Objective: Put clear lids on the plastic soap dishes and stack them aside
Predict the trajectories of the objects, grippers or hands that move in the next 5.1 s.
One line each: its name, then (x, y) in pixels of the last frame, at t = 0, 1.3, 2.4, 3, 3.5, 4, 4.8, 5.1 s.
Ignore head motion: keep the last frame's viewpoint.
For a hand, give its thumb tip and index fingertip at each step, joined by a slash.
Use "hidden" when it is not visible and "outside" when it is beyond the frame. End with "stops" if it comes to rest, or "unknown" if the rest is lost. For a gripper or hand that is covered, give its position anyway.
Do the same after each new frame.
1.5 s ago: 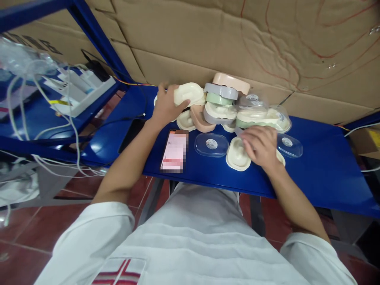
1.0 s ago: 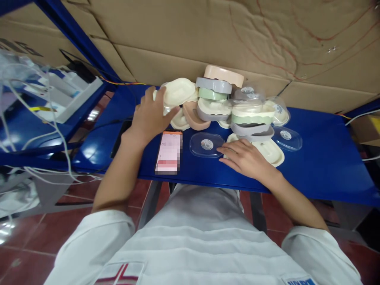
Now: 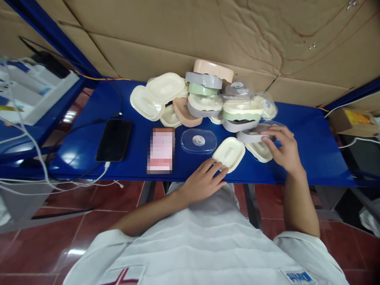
cream soap dish tray: (229, 154) (214, 178) hidden hidden hidden hidden hidden hidden
gray soap dish: (256, 135) (212, 180) (213, 171) (252, 167) (304, 153) stops
clear lid with sticker: (199, 141) (197, 141) (214, 169) (254, 165) (305, 151) stops
cream soap dish tray: (260, 150) (260, 150) (260, 150) (260, 150) (260, 150) (221, 160) (212, 160) (206, 165)
gray soap dish: (239, 125) (239, 125) (239, 125) (239, 125) (239, 125) (239, 125) (229, 124) (213, 144)
left hand: (226, 184)/(227, 169) (207, 193)/(204, 186) (208, 184)/(213, 167) (207, 187)/(211, 167) (208, 182)/(212, 172) (213, 184)/(221, 170) (208, 178)/(213, 170) (204, 172)/(211, 163)
right hand: (263, 140)/(260, 135) (209, 155)/(201, 143) (219, 186)/(217, 174) (252, 181)/(269, 168) (285, 158)/(311, 148) (225, 167)/(221, 154) (234, 138)/(232, 130) (223, 158)/(217, 149)

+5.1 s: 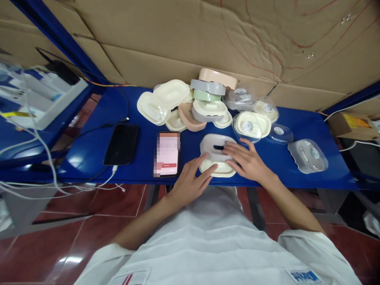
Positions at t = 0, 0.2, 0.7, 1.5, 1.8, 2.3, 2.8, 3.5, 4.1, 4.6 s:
gray soap dish: (218, 147) (218, 158) (219, 163) (218, 167) (218, 167) (234, 159) (297, 119) stops
clear lid with sticker: (247, 127) (247, 127) (228, 136) (219, 164) (219, 164) (236, 156) (298, 116) stops
cream soap dish tray: (254, 124) (254, 124) (254, 124) (254, 124) (254, 124) (254, 124) (254, 124) (231, 142) (221, 180) (218, 162)
green soap dish: (237, 127) (237, 127) (237, 127) (237, 127) (237, 127) (237, 127) (237, 127) (222, 153) (232, 146) (219, 160)
left hand: (209, 175)/(216, 165) (210, 175)/(216, 166) (212, 179)/(217, 172) (213, 181)/(213, 158) (213, 182)/(213, 161) (214, 183)/(215, 160) (211, 177)/(217, 165) (214, 180)/(221, 165) (210, 187)/(214, 184) (210, 177)/(216, 167)
right hand: (228, 161)/(222, 152) (224, 177)/(218, 167) (243, 152)/(233, 141) (229, 184)/(222, 167) (228, 184)/(221, 167) (241, 176)/(244, 159) (293, 115)/(302, 116) (241, 159)/(237, 152) (242, 160)/(236, 149) (231, 174)/(222, 166)

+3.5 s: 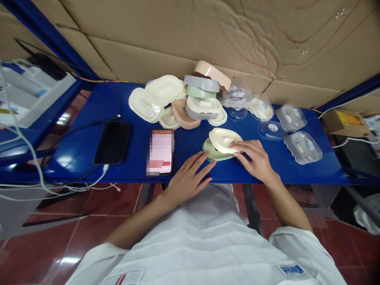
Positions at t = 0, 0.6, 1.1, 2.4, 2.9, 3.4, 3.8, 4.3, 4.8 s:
cream soap dish tray: (226, 140) (215, 178) (212, 160) hidden hidden hidden hidden hidden hidden
green soap dish: (216, 151) (227, 144) (213, 158) (214, 163) (214, 164) (235, 155) (275, 135) stops
clear lid with sticker: (271, 130) (271, 130) (271, 130) (214, 160) (213, 161) (237, 153) (277, 132) stops
cream soap dish tray: (204, 105) (204, 105) (204, 105) (204, 105) (204, 105) (204, 105) (204, 105) (211, 110) (250, 137)
gray soap dish: (201, 113) (201, 113) (201, 113) (201, 113) (201, 113) (201, 113) (201, 113) (211, 122) (233, 148)
left hand: (209, 178)/(216, 163) (205, 185)/(209, 182) (205, 176)/(211, 165) (208, 178)/(203, 150) (206, 177)/(207, 153) (206, 177)/(208, 155) (187, 160)/(194, 151) (195, 125)/(199, 115) (217, 160)/(223, 155)
right hand: (235, 156)/(232, 150) (237, 158)/(232, 147) (226, 172)/(217, 164) (220, 176)/(217, 158) (218, 178)/(215, 163) (241, 169)/(241, 154) (241, 139)/(237, 123) (224, 117)/(221, 115) (261, 154)/(258, 150)

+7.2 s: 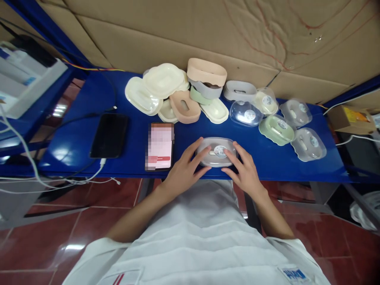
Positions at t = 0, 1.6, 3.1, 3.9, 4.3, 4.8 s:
gray soap dish: (217, 154) (325, 131) (322, 131) stops
clear lid with sticker: (218, 150) (326, 129) stops
cream soap dish tray: (215, 110) (215, 110) (213, 157) (211, 159) (214, 163) (219, 159)
peach soap dish: (185, 107) (185, 107) (183, 107) (192, 109) (223, 146) (221, 158)
left hand: (209, 168)/(212, 147) (209, 169)/(212, 159) (208, 169)/(212, 166) (208, 171)/(211, 169) (209, 170)/(216, 159) (211, 172)/(217, 161)
right hand: (224, 169)/(225, 150) (317, 136)/(331, 132) (197, 132)/(193, 119) (193, 120)/(192, 115) (236, 165)/(230, 157) (227, 179)/(223, 168)

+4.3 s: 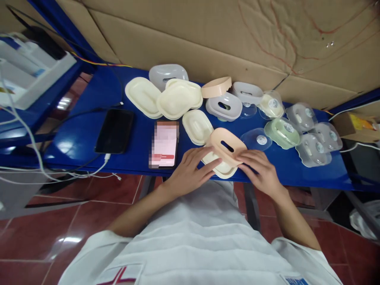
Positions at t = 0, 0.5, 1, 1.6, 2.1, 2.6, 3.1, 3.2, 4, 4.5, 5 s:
peach soap dish: (227, 147) (225, 159) (223, 161) (220, 163) (221, 162) (223, 161) (229, 156) (250, 141) (315, 112) stops
clear lid with sticker: (257, 140) (257, 140) (257, 140) (255, 142) (272, 154) (224, 158) (230, 153) (253, 138) (319, 109) stops
cream soap dish tray: (198, 127) (198, 127) (198, 127) (198, 127) (198, 127) (198, 127) (198, 127) (198, 127) (198, 127) (221, 150) (213, 158)
gray soap dish: (224, 107) (224, 107) (224, 107) (224, 107) (224, 107) (224, 107) (224, 107) (224, 107) (224, 107) (232, 118) (225, 148)
left hand: (212, 171)/(220, 160) (214, 173)/(221, 162) (214, 173)/(217, 161) (214, 175)/(216, 169) (212, 174)/(218, 167) (213, 174)/(218, 148) (213, 173)/(218, 148) (213, 172)/(218, 150) (211, 166)/(217, 150) (206, 167)/(218, 162) (208, 165)/(217, 148)
right hand: (240, 167)/(234, 159) (229, 180)/(227, 170) (227, 180)/(226, 170) (247, 161)/(253, 146) (256, 158)/(275, 149) (227, 177)/(218, 162) (231, 172)/(228, 158) (251, 155)/(256, 138) (279, 115)/(284, 104) (239, 134)/(233, 127) (235, 167)/(229, 157)

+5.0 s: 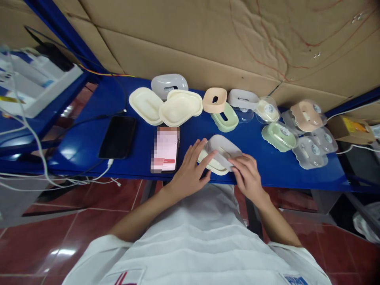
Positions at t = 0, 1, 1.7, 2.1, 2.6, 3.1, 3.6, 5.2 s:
gray soap dish: (224, 152) (217, 156) (219, 156) (220, 158) (221, 158) (222, 158) (327, 148) (313, 138)
clear lid with sticker: (243, 115) hidden (250, 132) (220, 154) (222, 154) (224, 154) (329, 145) (316, 136)
left hand: (209, 168)/(217, 151) (209, 168)/(213, 161) (209, 169)/(217, 157) (211, 169)/(213, 147) (212, 169)/(211, 147) (212, 170)/(213, 148) (210, 169)/(215, 157) (209, 169)/(217, 153)
right hand: (234, 170)/(229, 160) (236, 105)/(232, 103) (250, 141)/(252, 131) (232, 174)/(224, 162) (232, 171)/(223, 161) (228, 172)/(226, 156) (308, 155)/(340, 149) (296, 125)/(240, 132)

